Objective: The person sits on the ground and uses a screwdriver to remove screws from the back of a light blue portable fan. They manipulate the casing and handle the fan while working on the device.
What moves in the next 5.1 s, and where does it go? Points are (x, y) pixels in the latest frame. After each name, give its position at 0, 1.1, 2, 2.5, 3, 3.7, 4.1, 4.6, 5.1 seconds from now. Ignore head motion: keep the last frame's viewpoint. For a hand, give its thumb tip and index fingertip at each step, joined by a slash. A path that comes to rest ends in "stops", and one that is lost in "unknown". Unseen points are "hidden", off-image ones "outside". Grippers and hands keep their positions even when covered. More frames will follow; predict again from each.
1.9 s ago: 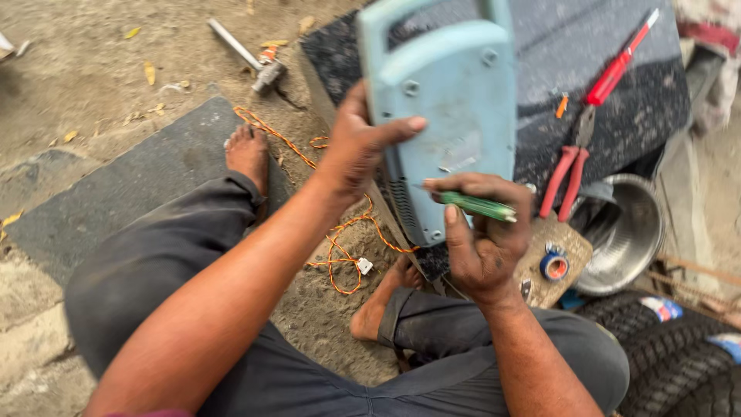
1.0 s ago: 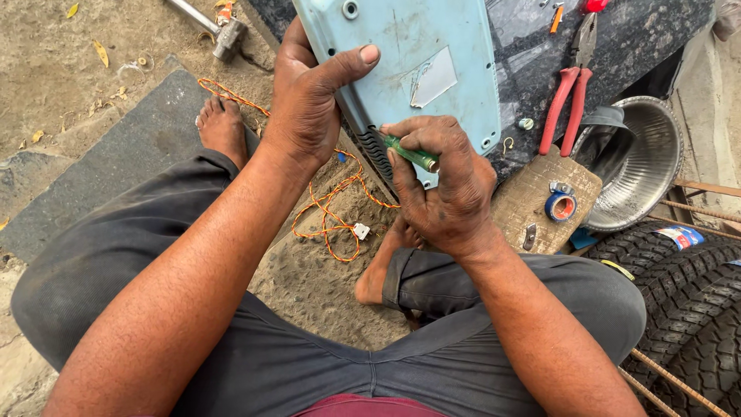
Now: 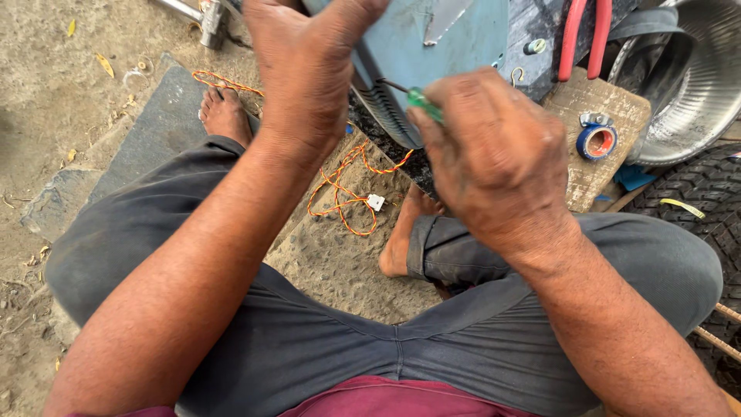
light blue portable fan: (423, 41) (356, 123) (472, 135) (463, 127) (411, 164) (401, 170) (378, 184) (356, 201) (344, 199)
left hand: outside (366, 173)/(309, 112) (462, 174)/(426, 135) (457, 169)/(417, 134) (407, 203)/(369, 173) (398, 208)/(360, 178) (381, 223)/(338, 193) (362, 239)/(318, 215) (351, 241)/(303, 216)
right hand: (413, 108)/(436, 98) (378, 249)/(401, 239) (457, 229)/(466, 218) (456, 223)/(458, 220) (419, 244)/(415, 239) (410, 250)/(406, 234) (384, 254)/(392, 239) (378, 267)/(376, 256) (372, 276)/(365, 274)

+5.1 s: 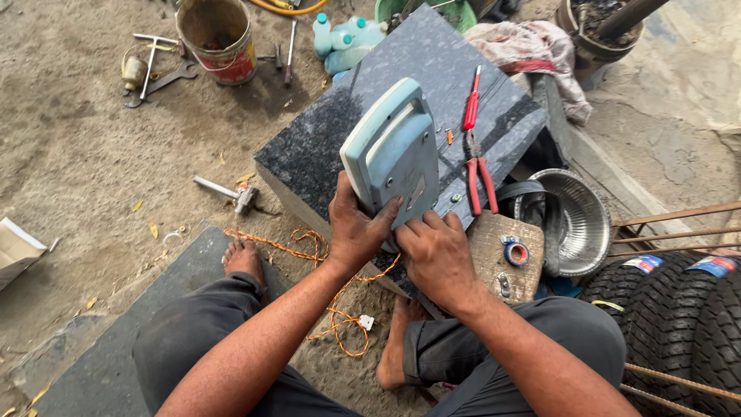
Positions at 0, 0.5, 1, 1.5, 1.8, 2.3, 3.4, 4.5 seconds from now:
light blue portable fan: (395, 156) (382, 155) (380, 152) (357, 126) (371, 100) (360, 63) (328, 92) (296, 82)
green-handled screwdriver: hidden hidden hidden (448, 156) (474, 58) (448, 40) (299, 71) (274, 27)
left hand: (398, 200)/(366, 173) (384, 203)/(351, 178) (382, 203)/(347, 174) (351, 141)/(320, 121) (353, 100)/(329, 94) (345, 65)/(319, 63) (317, 110)/(287, 83) (288, 97)/(265, 73)
right hand: (411, 250)/(407, 243) (391, 250)/(395, 242) (384, 243)/(388, 238) (439, 163)/(441, 151) (461, 60)/(463, 51) (440, 44)/(444, 36) (287, 99)/(283, 86) (285, 42)/(265, 11)

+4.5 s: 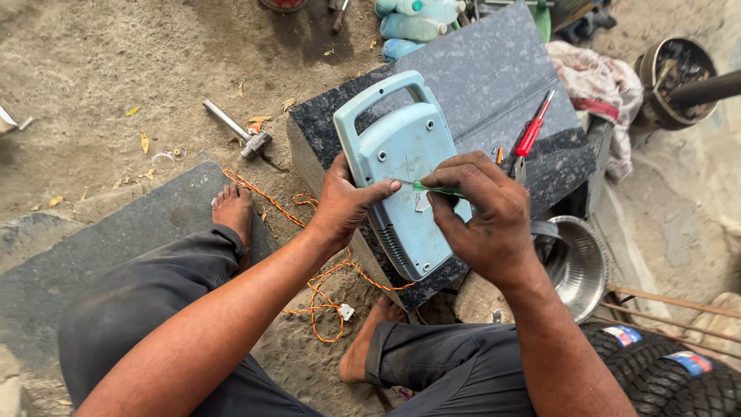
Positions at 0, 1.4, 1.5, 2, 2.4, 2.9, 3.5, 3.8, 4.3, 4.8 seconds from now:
light blue portable fan: (402, 171) (399, 163) (396, 162) (423, 150) (439, 152) (457, 158) (468, 171) (477, 163) (495, 161) (509, 149)
green-handled screwdriver: (428, 188) (384, 194) (381, 194) hidden hidden hidden hidden hidden hidden hidden
left hand: (396, 186)/(377, 150) (389, 191)/(371, 158) (389, 191)/(369, 158) (418, 174)/(401, 138) (429, 181)/(411, 134) (451, 186)/(430, 138) (452, 215)/(437, 161) (462, 204)/(444, 148) (479, 209)/(462, 144) (480, 211)/(473, 141)
right hand: (429, 195)/(429, 181) (395, 209)/(388, 188) (392, 210)/(385, 189) (437, 204)/(434, 176) (441, 212)/(447, 200) (458, 220)/(465, 203) (470, 247)/(467, 235) (477, 248)/(475, 231) (497, 251)/(485, 227) (491, 224)/(485, 221)

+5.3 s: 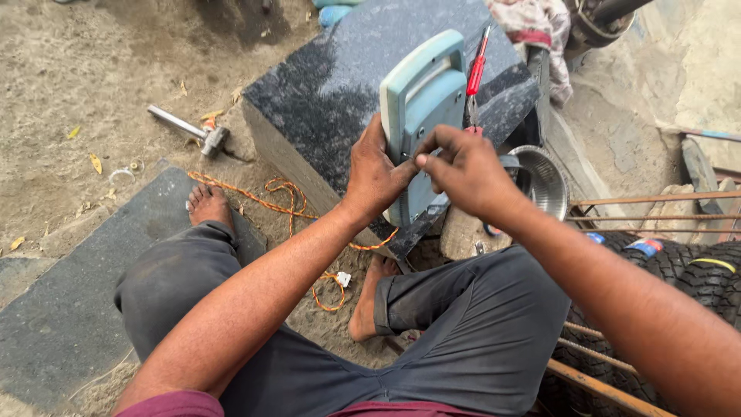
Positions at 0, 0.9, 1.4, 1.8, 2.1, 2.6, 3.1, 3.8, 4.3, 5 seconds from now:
light blue portable fan: (425, 116) (427, 112) (415, 103) (413, 104) (412, 103) (411, 100) (381, 93) (376, 57) (364, 84) (358, 96)
left hand: (423, 155)/(399, 120) (419, 162)/(398, 128) (415, 153)/(388, 117) (413, 156)/(383, 122) (410, 153)/(379, 116) (410, 157)/(376, 112) (369, 100)/(342, 81) (348, 32)/(338, 39) (340, 55)/(327, 69) (332, 77)/(321, 89)
right hand: (418, 163)/(422, 159) (419, 174)/(428, 161) (409, 160)/(414, 147) (407, 159)/(413, 154) (412, 160)/(421, 156) (402, 160)/(406, 149) (510, 33)/(512, 38) outside (482, 12)/(480, 11) (448, 45)/(451, 40)

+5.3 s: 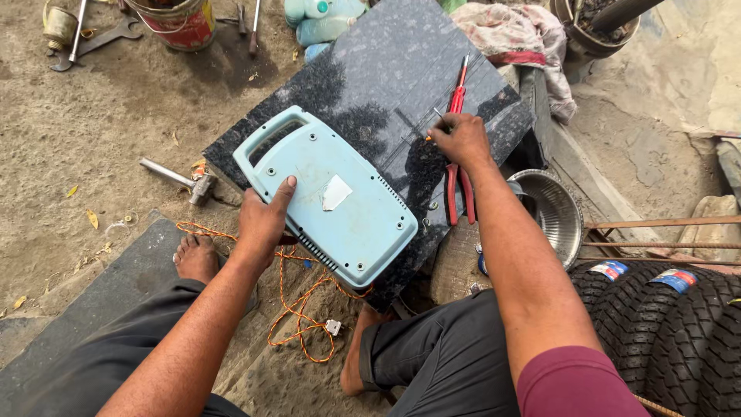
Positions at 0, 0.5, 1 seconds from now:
light blue portable fan: (328, 197) (341, 194) (327, 145)
left hand: (292, 178)/(277, 190) (309, 173)/(283, 178) (303, 142)/(237, 147)
right hand: (424, 123)/(428, 120) (440, 139)/(451, 136) unknown

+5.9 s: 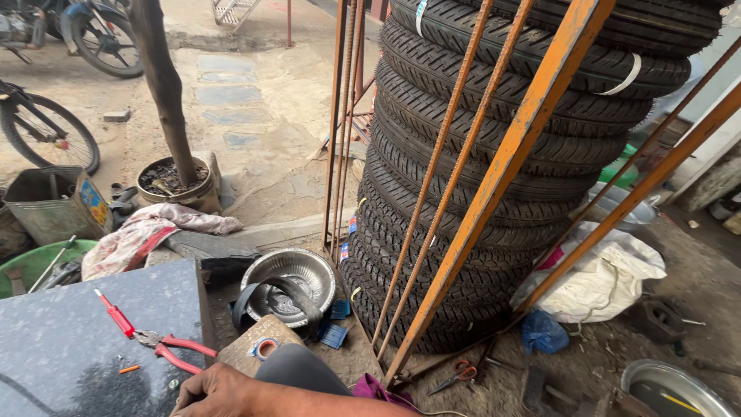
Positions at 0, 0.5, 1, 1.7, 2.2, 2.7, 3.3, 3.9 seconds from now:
green-handled screwdriver: hidden hidden outside outside (187, 401) (153, 408) (105, 302) outside

